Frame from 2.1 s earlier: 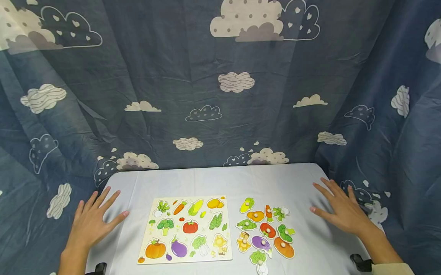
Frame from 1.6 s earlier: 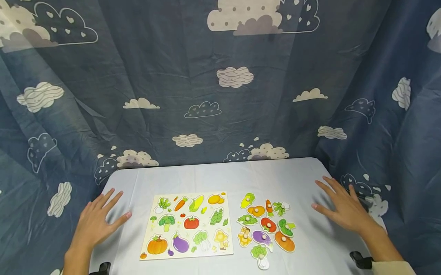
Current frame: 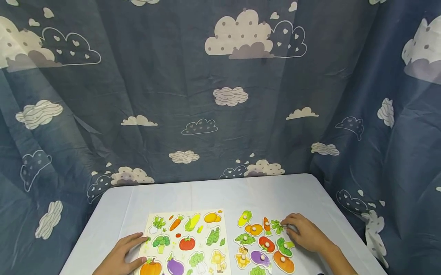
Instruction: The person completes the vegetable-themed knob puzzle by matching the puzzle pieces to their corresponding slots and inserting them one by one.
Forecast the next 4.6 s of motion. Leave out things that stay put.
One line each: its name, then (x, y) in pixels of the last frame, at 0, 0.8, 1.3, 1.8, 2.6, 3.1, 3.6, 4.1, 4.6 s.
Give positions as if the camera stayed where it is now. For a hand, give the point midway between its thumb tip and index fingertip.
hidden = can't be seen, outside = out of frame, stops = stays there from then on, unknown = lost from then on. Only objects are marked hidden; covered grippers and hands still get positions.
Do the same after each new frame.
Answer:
white radish puzzle piece with green leaves: (278, 227) (278, 226) (280, 222) (265, 213) (216, 211) (192, 212) (172, 219) (160, 222) (155, 224)
right hand: (289, 227) (285, 225) (286, 222) (270, 212) (222, 210) (200, 212) (180, 217) (168, 220) (164, 222)

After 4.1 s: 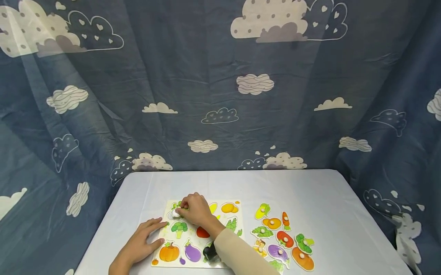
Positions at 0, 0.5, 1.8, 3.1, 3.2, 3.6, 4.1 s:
right hand: (186, 208) (181, 210) (189, 207) (263, 203) (269, 204) (285, 210) (291, 218)

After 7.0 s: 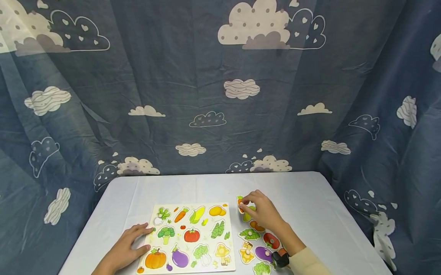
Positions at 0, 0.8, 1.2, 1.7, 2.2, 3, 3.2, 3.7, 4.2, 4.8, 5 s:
orange carrot puzzle piece: (241, 205) (210, 207) (198, 211) (186, 215) (179, 216) stops
right hand: (246, 205) (215, 205) (204, 209) (193, 212) (186, 212) (186, 214) (186, 214) (189, 212) (197, 208) (219, 205) (230, 205)

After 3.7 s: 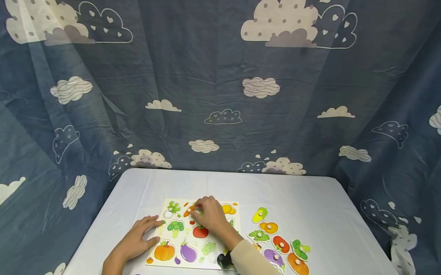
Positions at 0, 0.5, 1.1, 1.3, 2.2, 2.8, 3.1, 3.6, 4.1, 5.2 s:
yellow corn puzzle piece: (260, 215) (260, 215) (260, 215) (260, 215) (260, 215) (261, 216) (261, 216) (262, 211) (260, 205) (230, 200)
right hand: (200, 209) (207, 206) (230, 204) (241, 205) (264, 211) (265, 214) (265, 215) (267, 210) (264, 206) (235, 199)

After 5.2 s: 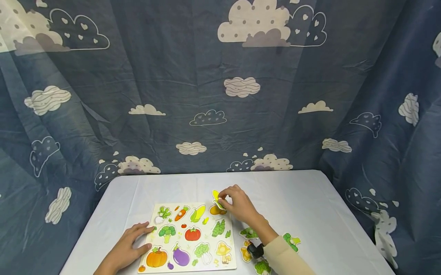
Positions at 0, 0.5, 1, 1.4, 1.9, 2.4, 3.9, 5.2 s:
yellow corn puzzle piece: (218, 199) (205, 203) (198, 210) stops
right hand: (224, 199) (211, 201) (202, 208) (204, 209) (204, 211) (203, 212) (231, 203) (264, 221)

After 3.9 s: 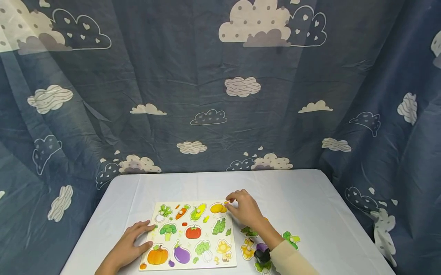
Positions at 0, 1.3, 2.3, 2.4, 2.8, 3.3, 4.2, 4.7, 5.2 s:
golden potato puzzle piece: hidden (260, 223) (263, 213) (262, 211) (260, 207) (251, 202) (226, 201) (219, 206) (217, 208)
right hand: (232, 202) (264, 220) (267, 212) (267, 211) (265, 206) (256, 202) (232, 200) (225, 204) (222, 206)

